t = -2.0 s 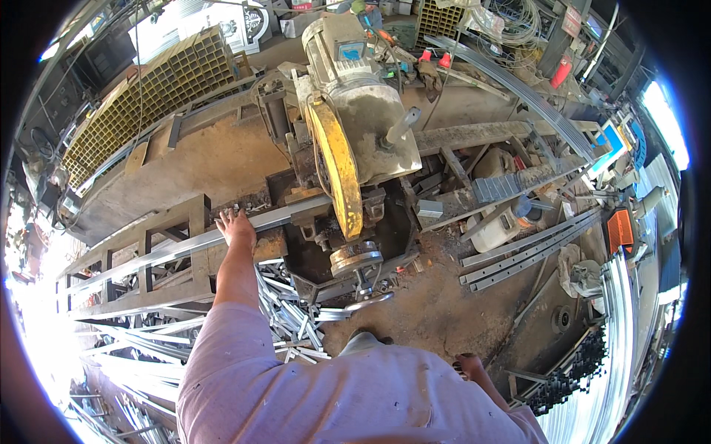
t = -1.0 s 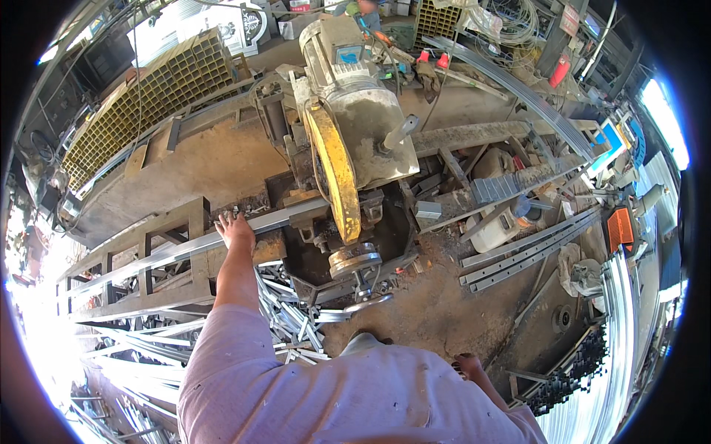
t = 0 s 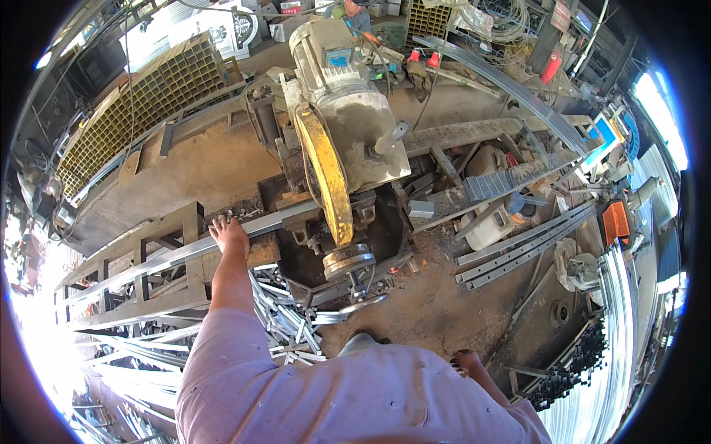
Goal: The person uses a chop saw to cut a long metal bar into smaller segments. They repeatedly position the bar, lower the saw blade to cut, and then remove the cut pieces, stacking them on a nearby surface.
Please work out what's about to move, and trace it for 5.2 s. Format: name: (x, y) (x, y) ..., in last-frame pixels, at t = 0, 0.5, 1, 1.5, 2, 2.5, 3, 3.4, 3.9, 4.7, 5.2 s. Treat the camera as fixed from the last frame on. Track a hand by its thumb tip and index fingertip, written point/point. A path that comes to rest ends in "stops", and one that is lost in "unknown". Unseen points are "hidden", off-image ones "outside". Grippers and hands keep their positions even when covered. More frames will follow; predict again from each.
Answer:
right hand: (452, 352)/(452, 354) (450, 352)/(450, 355) (451, 354)/(450, 355) (452, 354)/(451, 355) (454, 352)/(451, 355) (451, 352)/(449, 355) (449, 352)/(449, 354) (449, 353)/(448, 354) (445, 351)/(445, 352) (434, 359)/(434, 359) (435, 367)/(435, 366)

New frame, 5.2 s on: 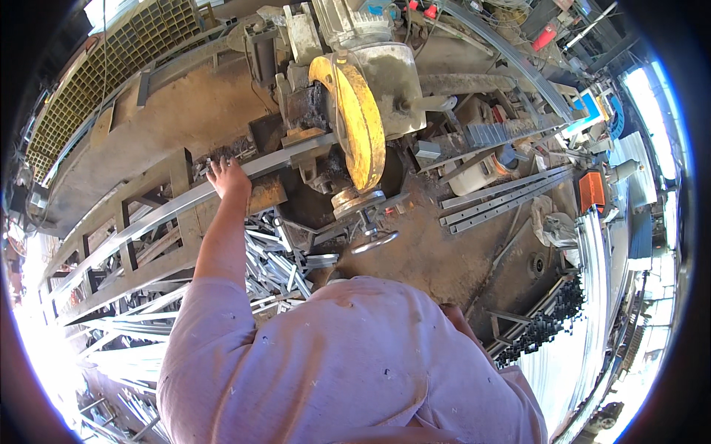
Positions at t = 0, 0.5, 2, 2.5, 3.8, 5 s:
short metal tube piece: hidden hidden hidden (360, 138) (454, 145) (452, 146)
left hand: (237, 176)/(231, 158) (242, 188)/(233, 152) (235, 200)/(220, 163) (230, 205)/(217, 164) stops
right hand: (433, 306)/(433, 306) (435, 304)/(434, 306) (427, 219)/(426, 223) (358, 136)/(366, 130) (460, 148)/(455, 151) (449, 166)/(452, 162)

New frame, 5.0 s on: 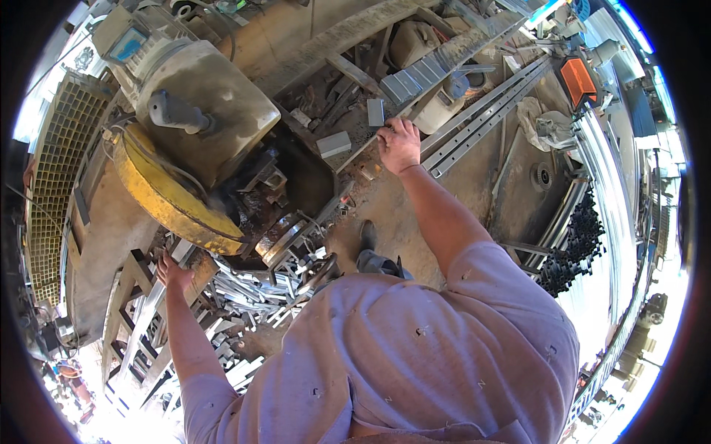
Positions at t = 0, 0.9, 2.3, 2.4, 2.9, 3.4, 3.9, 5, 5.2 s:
short metal tube piece: (393, 90) (393, 90) hidden hidden hidden (392, 87) (389, 88) (393, 125) (396, 131)
right hand: (380, 139)/(382, 132) (370, 126)/(369, 106) (364, 113)/(360, 108) (364, 113)/(360, 108) (364, 112)/(361, 106) (387, 102)/(391, 82) (391, 98)/(398, 83) (411, 104)/(384, 114) (407, 106)/(385, 118)

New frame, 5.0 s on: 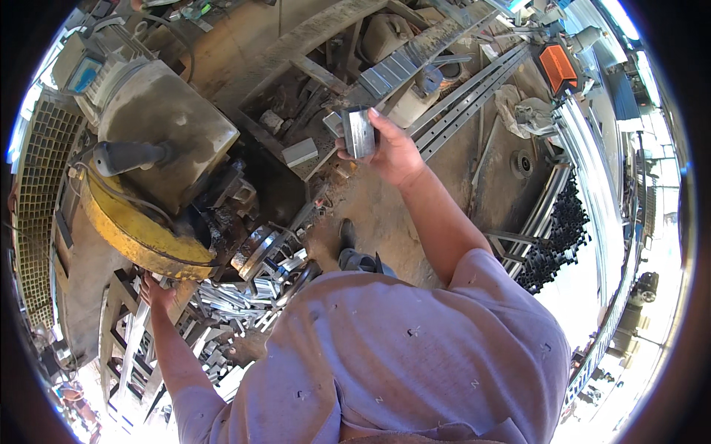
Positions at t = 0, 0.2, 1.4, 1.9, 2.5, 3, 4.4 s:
short metal tube piece: (358, 132) (360, 139) (359, 98) stops
right hand: (376, 108)/(349, 119) (371, 111)/(349, 124) (357, 108)/(366, 90) (231, 216)/(231, 224) (232, 207)/(225, 221) (228, 214)/(223, 225) (229, 228)/(226, 233)

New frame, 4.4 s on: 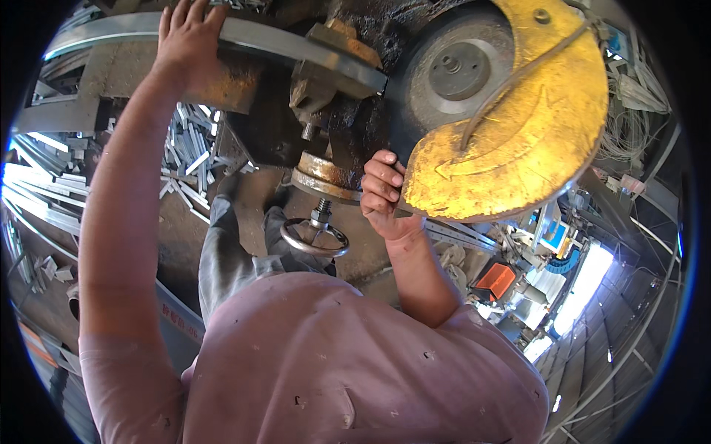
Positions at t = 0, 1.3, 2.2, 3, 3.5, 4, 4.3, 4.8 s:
long square metal bar: (144, 26) (73, 29) hidden hidden hidden hidden hidden hidden
short metal tube piece: (450, 184) (450, 184) (450, 184) (450, 184) (450, 184) (450, 184) (439, 173) (443, 193)
left hand: (208, 61)/(220, 5) (148, 25)/outside unknown
right hand: (400, 161)/(395, 160) (393, 235)/(389, 241) (368, 208)/(359, 205) (356, 251)/(353, 255) (363, 263)/(358, 269) (424, 200)/(443, 189) (429, 182)/(442, 166) (445, 202)/(446, 192)

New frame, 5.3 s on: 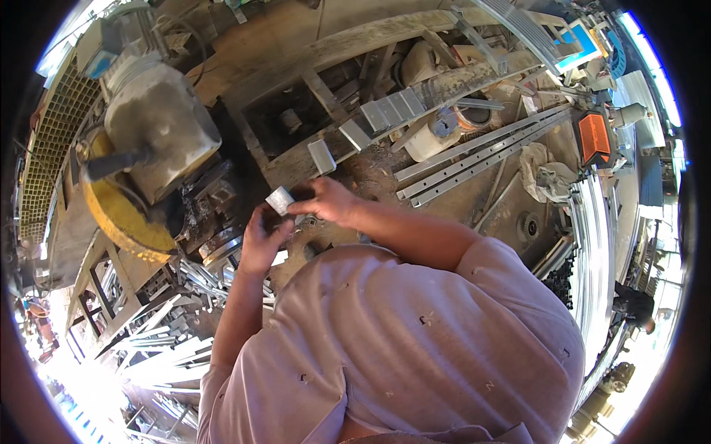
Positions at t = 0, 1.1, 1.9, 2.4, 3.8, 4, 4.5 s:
short metal tube piece: (281, 201) (320, 154) (416, 106) (424, 105) hidden hidden hidden
short metal tube piece: (322, 157) (340, 145) (427, 100) (436, 99) hidden hidden hidden
short metal tube piece: (355, 134) (359, 132) (438, 94) (446, 94) hidden hidden hidden
row of short metal tube pieces: (392, 110) (392, 108) (466, 78) stops
left hand: (289, 226)/(279, 210) (336, 154)/(324, 156) (433, 112)/(413, 102) (380, 183)/(367, 175) (359, 361)/(359, 360) (352, 367)/(351, 367) (303, 368)/(301, 366)
right hand: (292, 207)/(290, 199) (403, 117)/(416, 98) (467, 85)/(481, 77) (451, 154)/(453, 151) (340, 239)/(346, 231) (332, 252)/(336, 243) (319, 260)/(330, 252)

